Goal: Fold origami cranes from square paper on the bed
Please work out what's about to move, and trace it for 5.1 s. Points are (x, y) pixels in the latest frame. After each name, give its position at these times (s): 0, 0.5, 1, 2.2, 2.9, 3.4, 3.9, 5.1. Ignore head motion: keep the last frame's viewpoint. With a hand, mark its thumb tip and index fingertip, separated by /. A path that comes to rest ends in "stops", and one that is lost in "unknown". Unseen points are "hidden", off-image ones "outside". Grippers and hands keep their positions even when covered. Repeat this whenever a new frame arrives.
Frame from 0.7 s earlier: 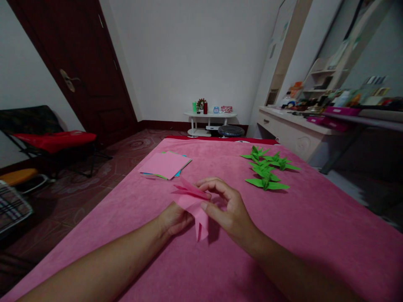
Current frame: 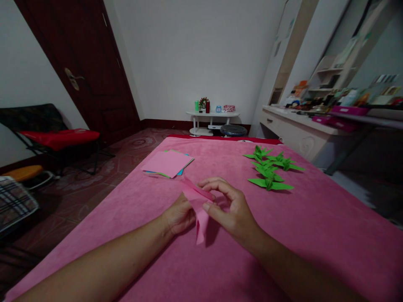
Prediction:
partly folded pink origami paper: (198, 206) (202, 193) (205, 189) (204, 195) (203, 197) (200, 196) (202, 198) (203, 198)
left hand: (208, 203)/(209, 197) (209, 191)/(208, 187) (207, 192)/(209, 190) (207, 193)/(207, 192) (207, 197)/(206, 191) (205, 199)/(204, 193) (208, 192)/(208, 192) (207, 190)/(210, 194)
right hand: (208, 205)/(202, 195) (209, 193)/(213, 181) (215, 190)/(220, 199) (215, 188)/(217, 198) (212, 197)/(210, 191) (207, 199)/(208, 195) (209, 198)/(209, 196) (213, 192)/(214, 192)

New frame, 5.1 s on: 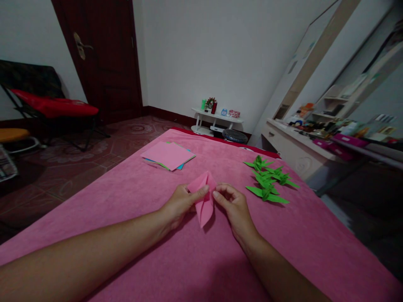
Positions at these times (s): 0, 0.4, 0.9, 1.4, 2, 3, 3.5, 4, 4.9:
partly folded pink origami paper: (204, 197) (201, 198) (201, 200) (201, 201) (202, 202) (202, 203) (203, 203) (202, 206) (199, 212)
left hand: (211, 189)/(211, 194) (211, 191)/(209, 192) (214, 198)/(209, 195) (212, 202)/(211, 196) (214, 207)/(213, 198) (214, 207)/(212, 200) (213, 210)/(213, 202) (208, 217)/(210, 211) (198, 226)/(202, 216)
right hand: (215, 193)/(215, 193) (214, 194)/(213, 196) (214, 194)/(214, 198) (217, 192)/(216, 204) (215, 195)/(214, 203) (215, 194)/(214, 194) (216, 194)/(217, 196) (215, 200)/(216, 193) (218, 207)/(214, 210)

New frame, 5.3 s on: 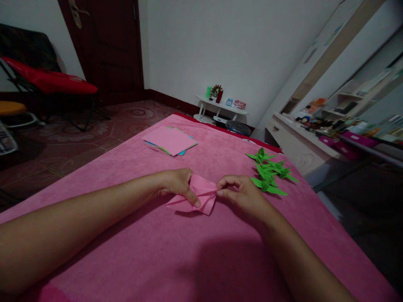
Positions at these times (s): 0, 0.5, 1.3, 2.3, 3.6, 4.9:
partly folded pink origami paper: (200, 195) (201, 194) (200, 192) (200, 193) (200, 196) (203, 184)
left hand: (200, 208)/(204, 199) (200, 209)/(203, 200) (203, 198)/(203, 196) (205, 200)/(201, 197) (205, 204)/(207, 199) (214, 182)/(211, 179)
right hand: (219, 194)/(217, 194) (219, 192)/(222, 186) (220, 193)/(215, 191) (216, 190)/(220, 185) (218, 190)/(219, 192) (211, 182)/(212, 185)

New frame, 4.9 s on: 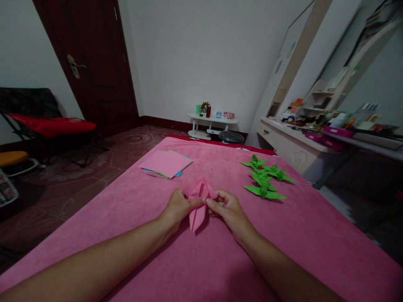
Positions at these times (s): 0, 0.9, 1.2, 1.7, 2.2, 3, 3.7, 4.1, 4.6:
left hand: (209, 199)/(207, 197) (208, 205)/(209, 198) (208, 205)/(206, 198) (208, 210)/(209, 202) (209, 204)/(208, 199) (212, 207)/(210, 203) (208, 198)/(210, 201) (208, 201)/(206, 202) (206, 204)/(208, 200)
right hand: (206, 200)/(209, 202) (209, 200)/(211, 200) (204, 206)/(206, 202) (207, 205)/(208, 201) (208, 203)/(210, 200) (212, 201)/(211, 203) (215, 197)/(216, 202) (212, 199)/(214, 200) (210, 201)/(214, 203)

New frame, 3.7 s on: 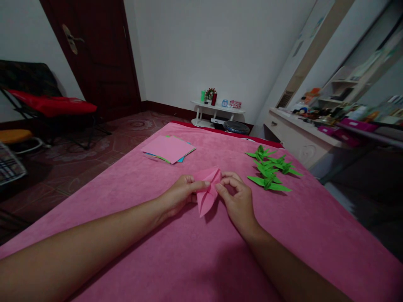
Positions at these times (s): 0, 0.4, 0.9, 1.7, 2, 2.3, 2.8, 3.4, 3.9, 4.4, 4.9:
partly folded pink origami paper: (208, 189) (206, 189) (206, 192) (208, 192) (207, 182) (206, 181) (202, 180) (202, 181) (200, 178) stops
left hand: (212, 185)/(213, 188) (212, 188)/(209, 189) (209, 191)/(210, 187) (211, 194)/(211, 188) (208, 183)/(209, 178) (209, 183)/(210, 175) (209, 179)/(208, 175) (208, 180)/(208, 173) (205, 180)/(207, 172) (203, 179)/(202, 173) (204, 177)/(201, 172)
right hand: (219, 184)/(219, 189) (215, 186)/(218, 188) (213, 188)/(217, 191) (210, 191)/(214, 188) (213, 183)/(212, 192) (213, 184)/(209, 194) (209, 186)/(208, 197) (206, 190)/(207, 199) (204, 193)/(206, 204) (204, 194)/(206, 206) (203, 198)/(208, 209)

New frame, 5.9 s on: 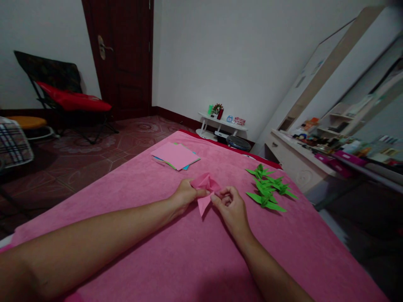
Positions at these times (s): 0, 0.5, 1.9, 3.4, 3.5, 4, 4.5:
partly folded pink origami paper: (205, 190) (209, 199) (223, 203) (221, 203) (220, 203) (218, 203) (221, 204)
left hand: (212, 193)/(209, 187) (216, 205)/(213, 199) (220, 207)/(219, 199) (217, 195)/(209, 203) (216, 195)/(208, 203) (215, 192)/(210, 199) (215, 193)/(214, 187)
right hand: (213, 197)/(220, 197) (216, 196)/(216, 199) (220, 197)/(218, 195) (226, 190)/(229, 198) (224, 190)/(229, 199) (224, 190)/(232, 200) (220, 196)/(218, 195)

